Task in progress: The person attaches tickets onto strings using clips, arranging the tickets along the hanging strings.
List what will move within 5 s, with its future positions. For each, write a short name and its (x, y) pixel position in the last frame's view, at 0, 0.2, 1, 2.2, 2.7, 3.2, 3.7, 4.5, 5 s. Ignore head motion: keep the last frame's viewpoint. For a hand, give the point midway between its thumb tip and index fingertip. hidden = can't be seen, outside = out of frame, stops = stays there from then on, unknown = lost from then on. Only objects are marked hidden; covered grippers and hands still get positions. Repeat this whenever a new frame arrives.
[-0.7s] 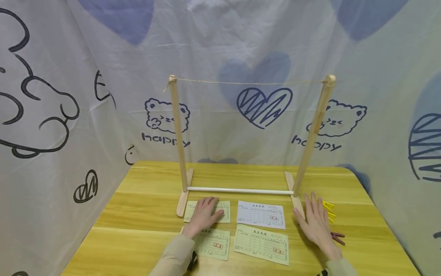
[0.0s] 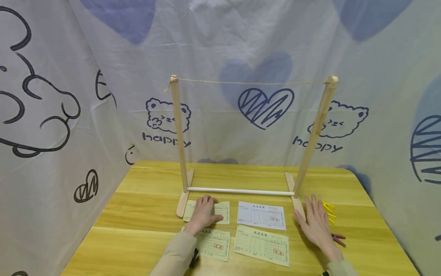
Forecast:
pale green paper ticket: (207, 212) (207, 212) (207, 212) (207, 213) (207, 213) (206, 214) (206, 214) (209, 210) (208, 198)
yellow clothespin clip: (331, 219) (331, 219) (331, 219) (323, 214) (318, 214) (319, 214) (319, 214) (320, 204) (318, 200)
left hand: (219, 205) (219, 206) (219, 203) (217, 201) (217, 201) (216, 201) (216, 201) (217, 197) (214, 186)
right hand: (295, 199) (296, 200) (318, 210) (318, 214) (315, 213) (313, 213) (314, 213) (316, 201) (317, 194)

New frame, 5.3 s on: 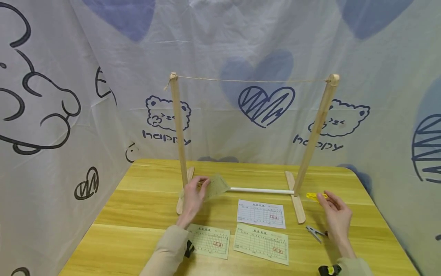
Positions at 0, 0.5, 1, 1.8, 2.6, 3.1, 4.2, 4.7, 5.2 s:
pale green paper ticket: (208, 190) (209, 183) (209, 174) (204, 157) (200, 139) (198, 133) (197, 125) (198, 122) (198, 121)
yellow clothespin clip: (316, 196) (314, 190) (310, 183) (297, 165) (278, 134) (263, 111) (226, 79) (215, 71) (207, 65)
left hand: (209, 179) (204, 170) (200, 160) (192, 143) (186, 126) (185, 120) (185, 110) (186, 108) (187, 106)
right hand: (314, 190) (312, 185) (308, 177) (298, 159) (280, 128) (263, 107) (225, 77) (212, 70) (204, 62)

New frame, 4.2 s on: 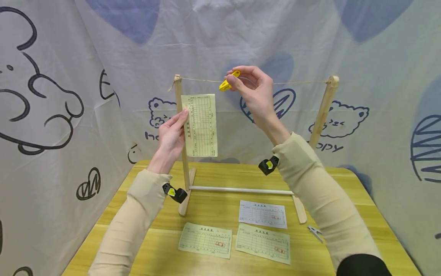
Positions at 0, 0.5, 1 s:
yellow clothespin clip: (229, 81) (219, 73) (211, 68)
right hand: (228, 79) (215, 72) (208, 64)

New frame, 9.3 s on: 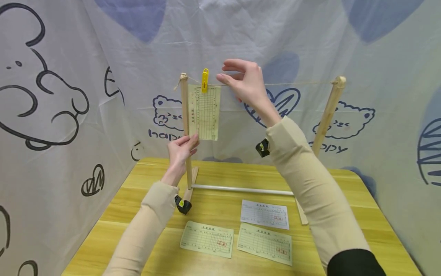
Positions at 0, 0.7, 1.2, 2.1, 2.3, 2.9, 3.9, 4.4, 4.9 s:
left hand: (197, 135) (200, 158) (206, 180) (214, 207) (217, 212) (220, 223) stops
right hand: (219, 73) (251, 110) (272, 160) (293, 202) (294, 203) (297, 207) stops

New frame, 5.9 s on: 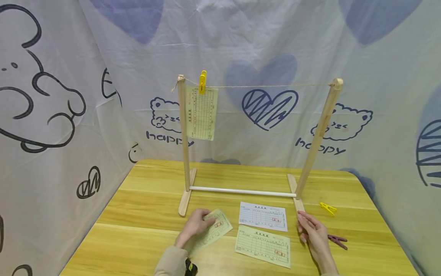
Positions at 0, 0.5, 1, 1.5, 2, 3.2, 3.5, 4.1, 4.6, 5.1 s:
gray clothespin clip: hidden hidden hidden (317, 236) (317, 235) (316, 235) (316, 235) (317, 235) (317, 231) (315, 227)
right hand: (292, 208) (291, 209) (305, 214) (325, 225) (315, 229) (311, 234) (311, 234) (312, 232) (312, 227) (310, 222)

